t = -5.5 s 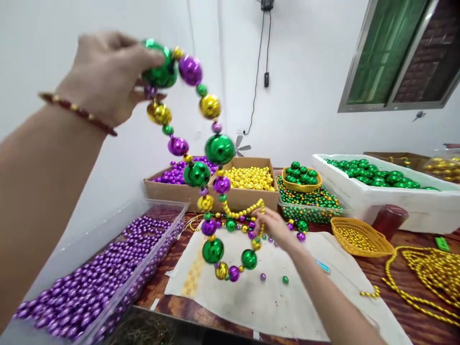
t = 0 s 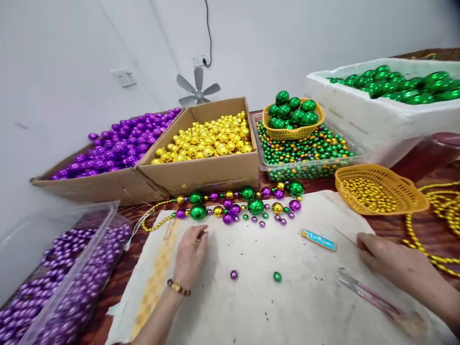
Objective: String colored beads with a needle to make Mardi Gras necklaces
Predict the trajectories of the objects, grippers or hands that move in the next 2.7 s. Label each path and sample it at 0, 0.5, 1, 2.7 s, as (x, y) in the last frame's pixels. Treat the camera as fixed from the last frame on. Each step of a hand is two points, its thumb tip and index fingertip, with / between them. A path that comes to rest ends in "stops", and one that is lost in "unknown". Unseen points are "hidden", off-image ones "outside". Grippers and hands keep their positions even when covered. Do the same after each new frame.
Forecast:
left hand: (208, 234)/(211, 230) (167, 230)/(167, 228) (162, 228)/(163, 229) (164, 211)/(163, 210)

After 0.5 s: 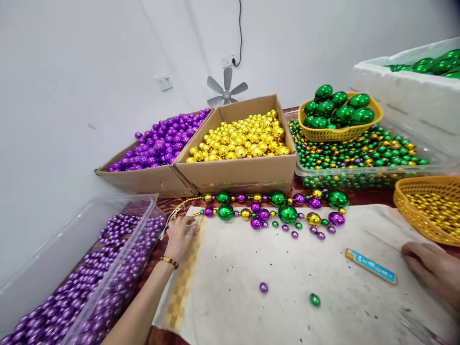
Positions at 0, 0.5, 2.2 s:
left hand: (194, 224)/(194, 222) (191, 222)/(191, 223) (192, 206)/(191, 204)

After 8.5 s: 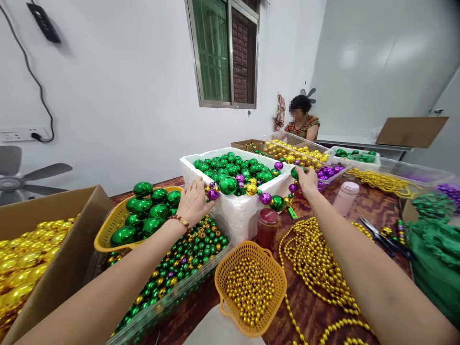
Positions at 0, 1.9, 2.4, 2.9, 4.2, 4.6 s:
Mardi Gras necklace of large green, purple and gold beads: (248, 188) (250, 166) (246, 175) (250, 174) (245, 178) (245, 178)
left hand: (214, 200)/(209, 187) (203, 186)/(201, 182) (204, 194)/(202, 186) (200, 199)/(195, 180) unknown

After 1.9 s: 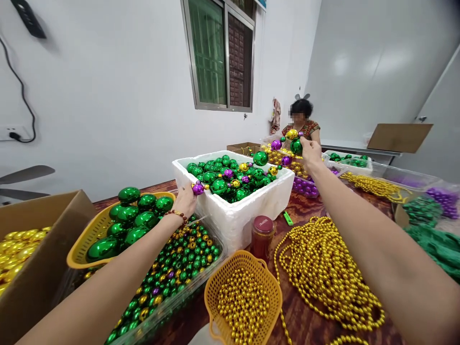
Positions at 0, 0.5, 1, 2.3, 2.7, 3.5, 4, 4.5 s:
Mardi Gras necklace of large green, purple and gold beads: (244, 171) (241, 180) (244, 179) (240, 183) stops
long strand of small gold beads: (327, 270) (327, 270) (327, 270) (327, 270) (327, 270) (327, 270) outside outside
left hand: (195, 192)/(193, 187) (196, 200)/(194, 192) (190, 207)/(185, 186) unknown

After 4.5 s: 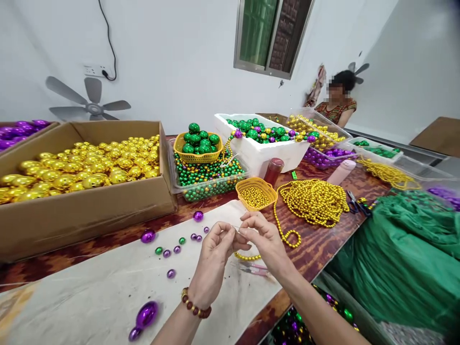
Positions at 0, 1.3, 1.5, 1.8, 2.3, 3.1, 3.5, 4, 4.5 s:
long strand of small gold beads: (309, 203) (312, 195) (316, 196) (318, 196) (314, 199) (308, 200) stops
pink thread snips: (257, 271) (257, 271) (257, 271) (257, 271) (257, 271) (257, 271) (257, 271) (259, 268) (243, 225)
thin white thread: (236, 232) (246, 223) (240, 224) (240, 226) (240, 229) (240, 223) (246, 232) (219, 228) (201, 250)
left hand: (237, 229)/(238, 234) (238, 233)/(241, 235) (235, 235)/(236, 233) (241, 235)/(240, 236) (235, 232)/(237, 241) (234, 232)/(238, 241) (237, 240)/(238, 248) (212, 231)/(214, 227) (197, 253)/(200, 245)
right hand: (244, 229)/(243, 232) (252, 232)/(244, 228) (240, 237)/(232, 225) (245, 246)/(232, 229) (244, 236)/(238, 233) (248, 222)/(247, 228) (251, 223)/(250, 227) (271, 272)/(271, 271) (251, 226)/(250, 230)

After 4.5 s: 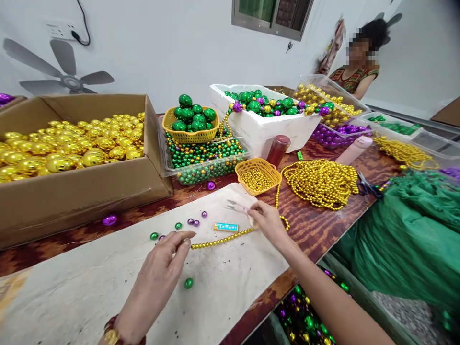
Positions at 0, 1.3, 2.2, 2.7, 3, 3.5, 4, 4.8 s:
long strand of small gold beads: (320, 184) (315, 193) (316, 185) (314, 202) (300, 219) outside outside outside
pink thread snips: (243, 209) (238, 199) stops
large shiny purple bead: hidden (194, 316) (187, 203) stops
thin white thread: (190, 243) outside hidden hidden outside outside outside outside
left hand: (190, 242)/(195, 232) (195, 278)/(194, 295) (182, 284)/(181, 287) unknown
right hand: (251, 211)/(250, 214) outside/(191, 337) (237, 266)/(234, 262) (296, 279)/(295, 280) outside outside outside unknown

